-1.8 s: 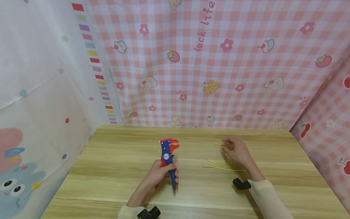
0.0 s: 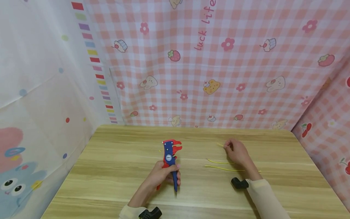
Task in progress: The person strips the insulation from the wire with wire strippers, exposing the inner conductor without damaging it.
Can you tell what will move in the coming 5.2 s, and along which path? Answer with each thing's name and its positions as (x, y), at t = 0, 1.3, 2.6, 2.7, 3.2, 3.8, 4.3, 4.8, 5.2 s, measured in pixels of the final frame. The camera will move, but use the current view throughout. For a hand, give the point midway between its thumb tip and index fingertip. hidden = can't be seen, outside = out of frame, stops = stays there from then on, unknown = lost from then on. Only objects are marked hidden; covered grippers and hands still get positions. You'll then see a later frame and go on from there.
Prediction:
red and blue wire stripper: (170, 159) (171, 160) (173, 162) (173, 162) (175, 163) (173, 163) (177, 164) (179, 165) (179, 166)
short yellow wire: (231, 149) (230, 151) (226, 152) (226, 152) (225, 153) (222, 154) (220, 154) (219, 155) (219, 156)
left hand: (179, 164) (180, 165) (182, 167) (182, 168) (184, 170) (183, 169) (186, 170) (188, 172) (188, 173)
right hand: (222, 145) (220, 147) (215, 146) (215, 147) (212, 148) (208, 149) (206, 149) (203, 150) (203, 151)

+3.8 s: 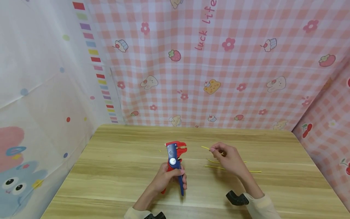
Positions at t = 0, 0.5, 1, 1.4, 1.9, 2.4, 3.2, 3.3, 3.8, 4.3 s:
red and blue wire stripper: (173, 163) (177, 164) (179, 165) (180, 166) (180, 167) (182, 168) stops
left hand: (184, 169) (186, 170) (188, 171) (189, 173) (190, 173) (190, 175) stops
right hand: (208, 149) (206, 149) (204, 150) (203, 151) (201, 152) stops

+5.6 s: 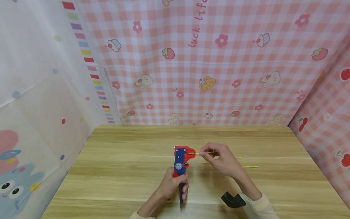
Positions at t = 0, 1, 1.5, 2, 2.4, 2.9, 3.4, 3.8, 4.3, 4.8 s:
red and blue wire stripper: (179, 168) (178, 166) (179, 167) (180, 168) (176, 165) (175, 163) (174, 162) (172, 160) (169, 158) (162, 160)
short yellow wire: (213, 153) (215, 151) (217, 151) (220, 153) (226, 149) (225, 147) (226, 147) (229, 147) (230, 148) (231, 150)
left hand: (186, 176) (187, 174) (187, 175) (188, 176) (186, 173) (185, 170) (184, 168) (182, 166) (179, 164) (172, 165)
right hand: (198, 153) (201, 151) (203, 151) (206, 152) (211, 149) (211, 146) (213, 144) (215, 144) (216, 145) (218, 147)

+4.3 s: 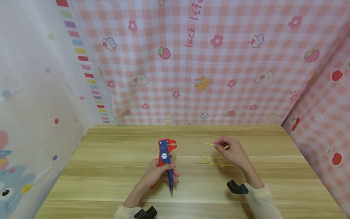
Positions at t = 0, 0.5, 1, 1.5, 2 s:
red and blue wire stripper: (165, 158) (158, 160) (151, 165) stops
left hand: (174, 163) (168, 165) (160, 168) (154, 171) (153, 170)

